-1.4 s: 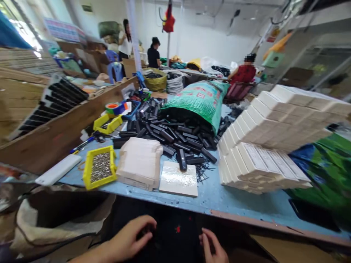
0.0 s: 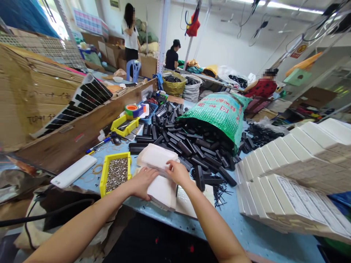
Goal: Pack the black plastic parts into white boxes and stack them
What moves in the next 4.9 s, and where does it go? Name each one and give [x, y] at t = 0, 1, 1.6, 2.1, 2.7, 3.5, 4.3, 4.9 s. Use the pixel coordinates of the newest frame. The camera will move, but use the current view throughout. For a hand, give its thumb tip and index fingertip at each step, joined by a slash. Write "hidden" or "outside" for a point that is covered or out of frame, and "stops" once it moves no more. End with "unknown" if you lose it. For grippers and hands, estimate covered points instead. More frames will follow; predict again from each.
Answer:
stack of flat white box blanks: [158, 159] [168, 152] [160, 162] [159, 164] [155, 159] [157, 156] stops
stack of flat white box blanks: [160, 188] [156, 200] [159, 188] [159, 189] [158, 190] [156, 208] [154, 182] [150, 183]
left hand: [149, 199]/[160, 176] [143, 207]/[156, 185] [148, 200]/[157, 175] [149, 200]/[157, 177] [149, 200]/[157, 177] [141, 207]/[155, 203] [148, 192]/[161, 167] [137, 181]/[131, 166]
right hand: [166, 170]/[165, 162] [169, 158]/[170, 151] [170, 180]/[167, 174] [161, 172]/[164, 154] [158, 168]/[154, 148] unknown

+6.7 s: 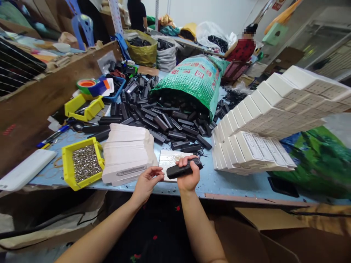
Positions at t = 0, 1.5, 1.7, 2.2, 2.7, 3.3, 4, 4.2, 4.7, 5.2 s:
black plastic part: [183, 169] [181, 166] [181, 166] [181, 166] [181, 166] [186, 173] [165, 175] [166, 171] hidden hidden
white cardboard box: hidden [136, 190] [137, 197] [145, 197] [147, 195] [128, 173] [162, 180] [163, 176] stops
left hand: [165, 175]/[163, 170] [139, 190]/[146, 188] [148, 198]/[155, 182] [156, 200]/[156, 183] [159, 193]/[152, 159] [129, 166]/[134, 161] [165, 184]/[163, 168] [165, 181]/[163, 163] [164, 180]/[161, 160] [166, 179]/[160, 156]
right hand: [193, 161]/[191, 160] [160, 175]/[159, 164] [148, 186]/[147, 179] [168, 177]/[162, 168] [158, 186]/[150, 176] [183, 174]/[187, 163] [199, 164]/[198, 163] [203, 166]/[199, 163] [167, 171]/[167, 167] [167, 172]/[162, 165]

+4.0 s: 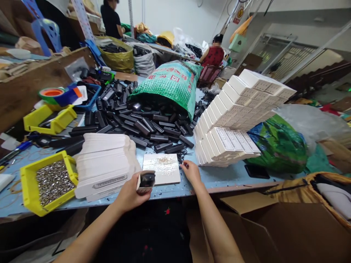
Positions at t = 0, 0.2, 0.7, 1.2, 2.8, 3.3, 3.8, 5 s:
left hand: [148, 189]/[145, 172] [148, 186]/[145, 168] [147, 185]/[143, 165] [150, 184]/[142, 161] [138, 208]/[141, 199] [124, 220]/[129, 209] [71, 195]/[74, 188] [148, 179]/[141, 176]
right hand: [182, 164]/[182, 162] [186, 164]/[183, 162] [148, 175]/[148, 171] [147, 176]/[143, 170] unknown

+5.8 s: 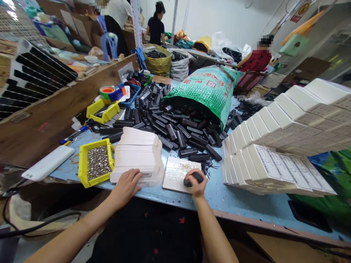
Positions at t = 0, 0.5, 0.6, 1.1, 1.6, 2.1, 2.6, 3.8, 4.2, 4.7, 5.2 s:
black plastic part: [193, 179] [187, 178] [188, 177] [188, 177] [188, 177] [190, 176] [190, 194] hidden hidden hidden hidden
white cardboard box: hidden [133, 177] [136, 176] [144, 198] [151, 201] [153, 192] [171, 192] [167, 185] [168, 191] [259, 165] [266, 166]
left hand: [140, 184]/[144, 175] [132, 183]/[139, 173] [130, 184]/[136, 177] [152, 208]/[154, 179] [162, 203]/[157, 167] [146, 174]/[147, 164] [168, 200]/[164, 181] [170, 189]/[166, 163] [166, 181]/[162, 163] [102, 163]/[103, 166] [136, 174]/[135, 172]
right hand: [192, 174]/[192, 174] [191, 167]/[195, 163] [193, 168]/[196, 164] [152, 196]/[155, 194] [161, 196]/[155, 183] [187, 188]/[182, 180] [180, 202]/[186, 176] [170, 181]/[166, 174] [163, 200]/[177, 172] [237, 156]/[238, 147] [189, 162]/[189, 154]

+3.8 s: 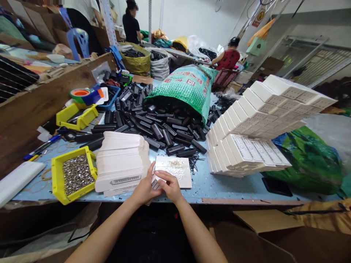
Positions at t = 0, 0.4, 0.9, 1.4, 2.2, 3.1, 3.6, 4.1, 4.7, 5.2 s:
white cardboard box: [155, 184] [156, 189] [234, 151] [241, 150] stops
black plastic part: hidden hidden hidden [176, 151] [173, 176] [175, 168] [175, 170] [175, 170] [179, 170] [172, 182]
white cardboard box: hidden hidden hidden [122, 180] [122, 180] [128, 190] [133, 196] [140, 202] [138, 191] [150, 186]
left hand: [161, 188]/[154, 163] [155, 180]/[149, 164] [82, 174]/[83, 177] [121, 179]/[121, 177] [160, 185]/[156, 182] unknown
right hand: [158, 180]/[154, 174] [154, 200]/[165, 170] [217, 146]/[217, 138] [176, 159]/[175, 151] [184, 165]/[183, 165] [166, 172]/[166, 166] [150, 193]/[151, 194] [153, 188]/[147, 178] [176, 180]/[172, 173] [165, 192]/[171, 175]

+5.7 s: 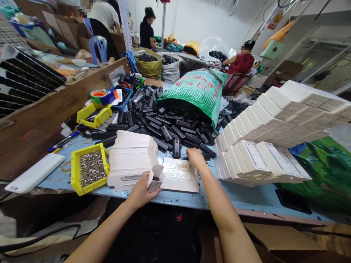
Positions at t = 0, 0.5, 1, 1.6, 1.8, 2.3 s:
white cardboard box: [155, 181] [156, 183] [158, 183] [189, 169] [264, 156] [265, 154]
left hand: [159, 190]/[154, 175] [161, 190]/[160, 174] [163, 189]/[158, 165] [139, 177]/[131, 160] [101, 168]/[101, 166] [96, 165]/[96, 167]
right hand: [187, 155]/[184, 155] [165, 176]/[163, 171] [161, 178]/[155, 173] [189, 185]/[197, 163] [253, 158]/[258, 147] [175, 153]/[179, 146]

